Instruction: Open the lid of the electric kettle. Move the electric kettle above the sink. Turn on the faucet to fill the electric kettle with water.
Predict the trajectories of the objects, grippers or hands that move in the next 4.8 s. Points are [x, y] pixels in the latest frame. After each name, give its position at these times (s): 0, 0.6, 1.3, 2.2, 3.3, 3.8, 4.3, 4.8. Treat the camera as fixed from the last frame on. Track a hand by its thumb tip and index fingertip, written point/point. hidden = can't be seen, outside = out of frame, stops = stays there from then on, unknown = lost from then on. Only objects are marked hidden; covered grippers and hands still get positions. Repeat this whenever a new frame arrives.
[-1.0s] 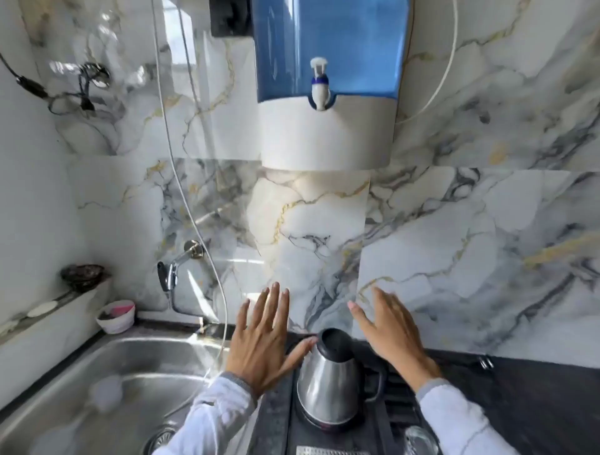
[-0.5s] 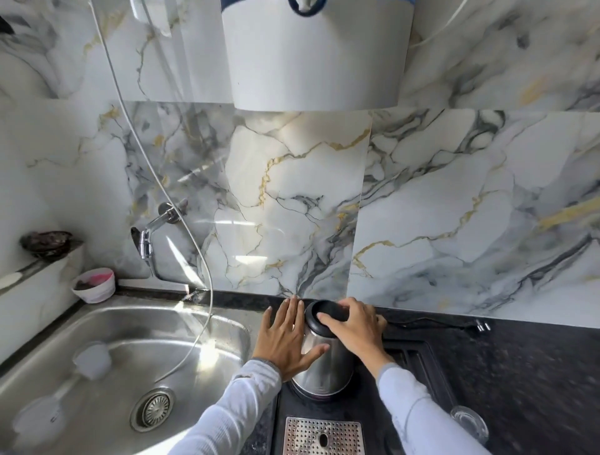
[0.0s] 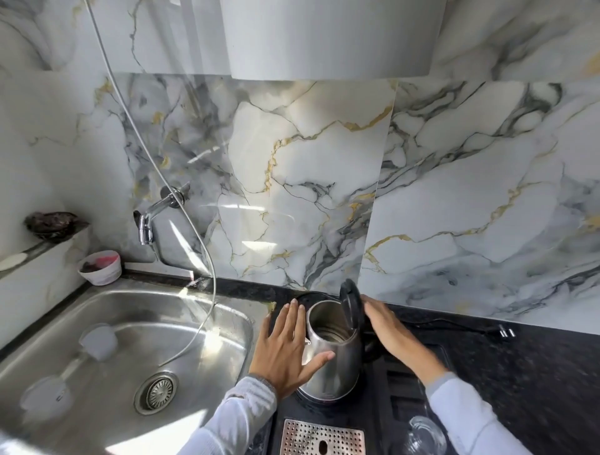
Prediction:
stainless steel electric kettle: [333, 356] [332, 356] [294, 325] [162, 311] [155, 291] [158, 287] [156, 286] [153, 285]
black hinged kettle lid: [351, 303] [359, 304] [315, 263] [169, 261] [158, 241] [162, 239] [161, 237] [158, 236]
left hand: [330, 353]/[298, 316] [332, 352]/[299, 309] [283, 320]/[256, 282] [134, 240]/[127, 232] [140, 232]/[142, 229] [131, 274]/[127, 243] [126, 273]/[124, 242] [127, 244]/[135, 233]
right hand: [356, 301]/[341, 309] [341, 323]/[358, 321] [298, 288]/[304, 279] [152, 277]/[175, 277] [142, 254]/[167, 255] [148, 253]/[167, 253] [146, 252]/[166, 253] [143, 250]/[163, 252]

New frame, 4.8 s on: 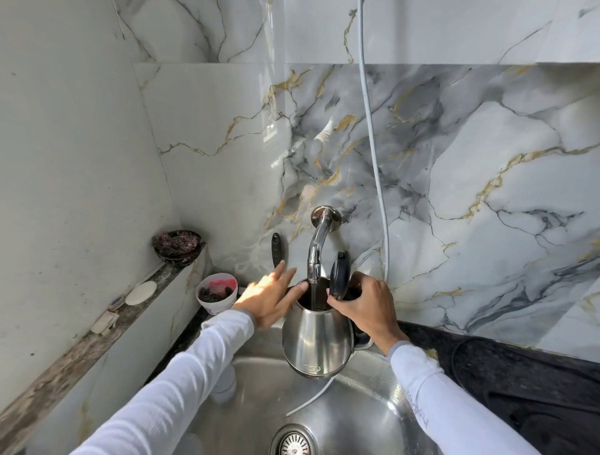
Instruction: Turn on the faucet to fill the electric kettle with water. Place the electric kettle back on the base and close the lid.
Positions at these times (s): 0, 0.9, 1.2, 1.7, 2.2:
stainless steel electric kettle: [318, 333] [319, 343] [357, 367] [584, 441] outside
black hinged kettle lid: [339, 275] [339, 284] [382, 301] outside outside
left hand: [306, 285]/[294, 266] [318, 279]/[296, 263] [349, 363]/[319, 305] [595, 449]/[514, 352] outside/[585, 400]
right hand: [327, 294]/[344, 296] [328, 304]/[347, 303] [370, 326]/[392, 325] outside outside

